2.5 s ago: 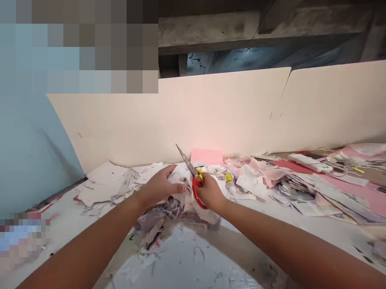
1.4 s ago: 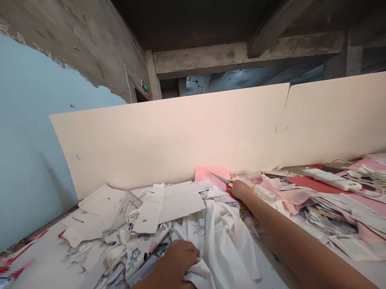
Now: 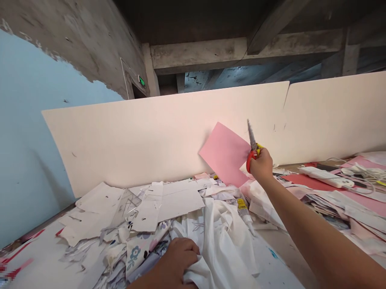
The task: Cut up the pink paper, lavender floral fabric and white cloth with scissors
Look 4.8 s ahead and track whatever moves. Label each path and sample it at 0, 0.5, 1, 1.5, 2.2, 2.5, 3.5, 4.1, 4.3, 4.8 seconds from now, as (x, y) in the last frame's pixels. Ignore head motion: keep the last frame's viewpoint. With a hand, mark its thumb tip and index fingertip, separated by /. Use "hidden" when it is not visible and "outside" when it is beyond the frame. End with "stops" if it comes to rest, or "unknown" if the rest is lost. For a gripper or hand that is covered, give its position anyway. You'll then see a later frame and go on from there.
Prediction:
red and yellow scissors: (253, 150) (240, 153) (221, 178) (227, 157) (215, 232) (220, 248) (221, 244) (219, 241) stops
large pink paper sheet: (226, 155) (191, 164) (158, 195) (171, 167) (199, 200) (201, 202) (202, 196) (204, 206) stops
white cloth: (222, 243) (203, 282) stops
left hand: outside/(198, 276) (183, 249)/(181, 206) (186, 236)/(189, 223) (155, 201)/(157, 206) (162, 206)/(160, 208) (167, 209)/(165, 213) (175, 216)/(174, 225) (176, 218)/(176, 228) (178, 220)/(177, 230) (180, 222)/(178, 234)
right hand: (250, 157)/(253, 154) (224, 159)/(231, 158) (201, 187)/(209, 187) (220, 154)/(218, 163) (211, 206)/(216, 261) (211, 221)/(227, 284) (208, 234)/(232, 275) (208, 233)/(238, 274) (208, 232)/(243, 276) (208, 240)/(242, 275)

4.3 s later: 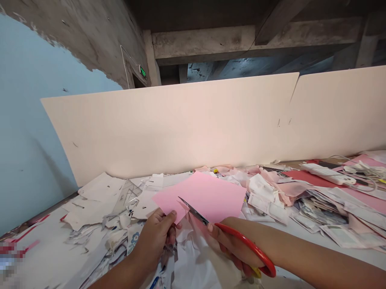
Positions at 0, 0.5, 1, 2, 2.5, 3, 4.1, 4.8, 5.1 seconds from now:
red and yellow scissors: (217, 228) (218, 229) (216, 230) (220, 229) (220, 233) (222, 235) (212, 228) (206, 223) (206, 223)
left hand: (177, 209)/(176, 218) (179, 211)/(176, 223) (179, 214)/(175, 223) (173, 213)/(172, 237) (174, 214)/(171, 235) (173, 213)/(168, 234) (177, 218)/(170, 239) (177, 218)/(173, 241) (175, 215)/(169, 245)
right hand: (206, 221)/(239, 262) (206, 228)/(239, 261) (206, 223)/(232, 256) (211, 223)/(233, 261) (208, 218)/(235, 261) (212, 218)/(235, 262) (203, 219)/(233, 254) (195, 217)/(228, 255) (196, 220)/(230, 255)

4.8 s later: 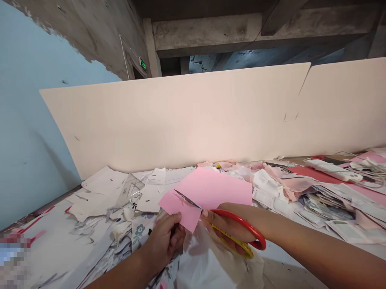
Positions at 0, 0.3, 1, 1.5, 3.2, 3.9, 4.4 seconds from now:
right hand: (202, 211)/(235, 249) (202, 213)/(237, 249) (205, 214)/(230, 247) (203, 215)/(229, 238) (208, 211)/(235, 252) (208, 210)/(232, 246) (205, 210)/(227, 244)

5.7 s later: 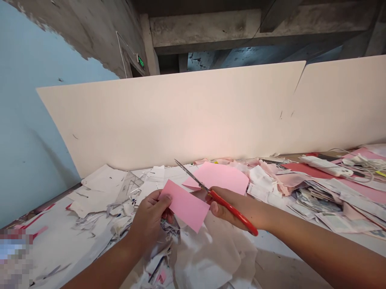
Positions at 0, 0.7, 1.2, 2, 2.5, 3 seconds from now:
red and yellow scissors: (212, 194) (211, 207) (209, 207) (208, 207) (208, 208) (208, 193)
right hand: (208, 209)/(218, 216) (204, 218)/(220, 220) (201, 216)/(223, 220) (197, 220)/(218, 224) (200, 218)/(218, 223) (203, 194)/(211, 209)

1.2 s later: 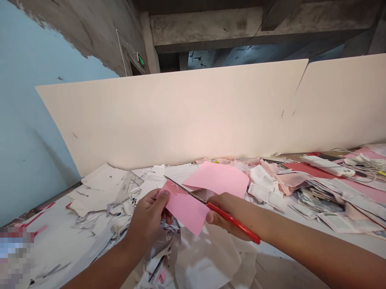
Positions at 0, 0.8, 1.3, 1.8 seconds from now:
red and yellow scissors: (210, 206) (209, 207) (208, 207) (209, 192)
right hand: (202, 216)/(223, 220) (197, 220)/(218, 224) (201, 218)/(218, 223) (204, 194)/(212, 209)

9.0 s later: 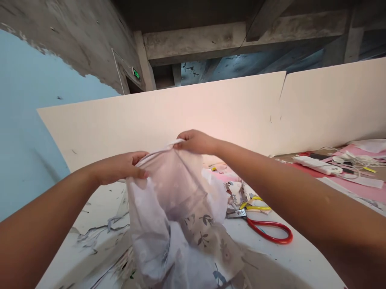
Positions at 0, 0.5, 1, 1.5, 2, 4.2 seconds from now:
lavender floral fabric: (175, 201) (169, 151) (175, 148) (182, 172) (157, 188) (174, 206)
left hand: (150, 177)/(158, 168) (121, 136)/(126, 135) (132, 123)/(120, 121) (138, 181)/(136, 180) (191, 183)/(193, 179) (173, 240)/(180, 236)
right hand: (175, 148)/(177, 150) (210, 105)/(221, 107) unknown

